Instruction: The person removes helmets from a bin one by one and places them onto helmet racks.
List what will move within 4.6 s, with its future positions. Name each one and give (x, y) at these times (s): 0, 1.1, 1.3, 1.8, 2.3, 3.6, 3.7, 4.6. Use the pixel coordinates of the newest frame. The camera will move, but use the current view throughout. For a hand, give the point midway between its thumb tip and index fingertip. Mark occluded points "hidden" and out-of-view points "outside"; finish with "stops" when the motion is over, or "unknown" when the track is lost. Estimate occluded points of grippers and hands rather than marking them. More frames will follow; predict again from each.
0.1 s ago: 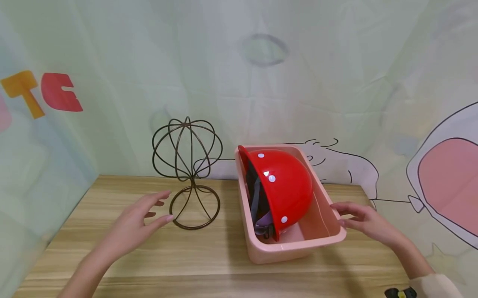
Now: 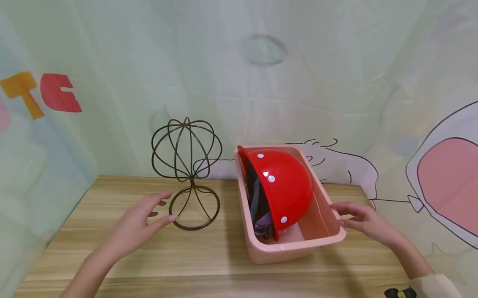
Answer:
left hand: (168, 202) (204, 202) (211, 201) (225, 198) (237, 193) (259, 184) stops

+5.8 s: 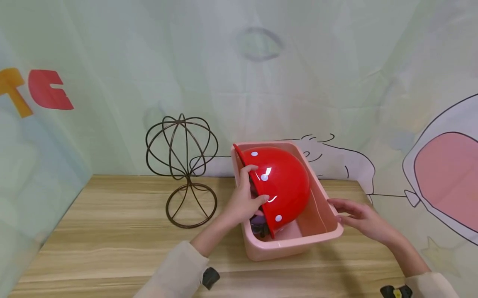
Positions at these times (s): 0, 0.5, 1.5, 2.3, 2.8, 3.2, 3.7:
left hand: (255, 181) (249, 183) (242, 178) (241, 181) (241, 180) (240, 179) (236, 166)

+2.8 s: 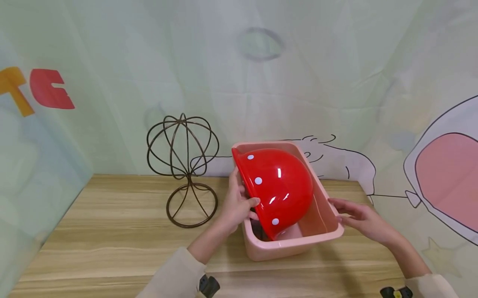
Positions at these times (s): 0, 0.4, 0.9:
red hard hat: (276, 188) (277, 187) (280, 177)
left hand: (242, 180) (240, 179) (237, 166)

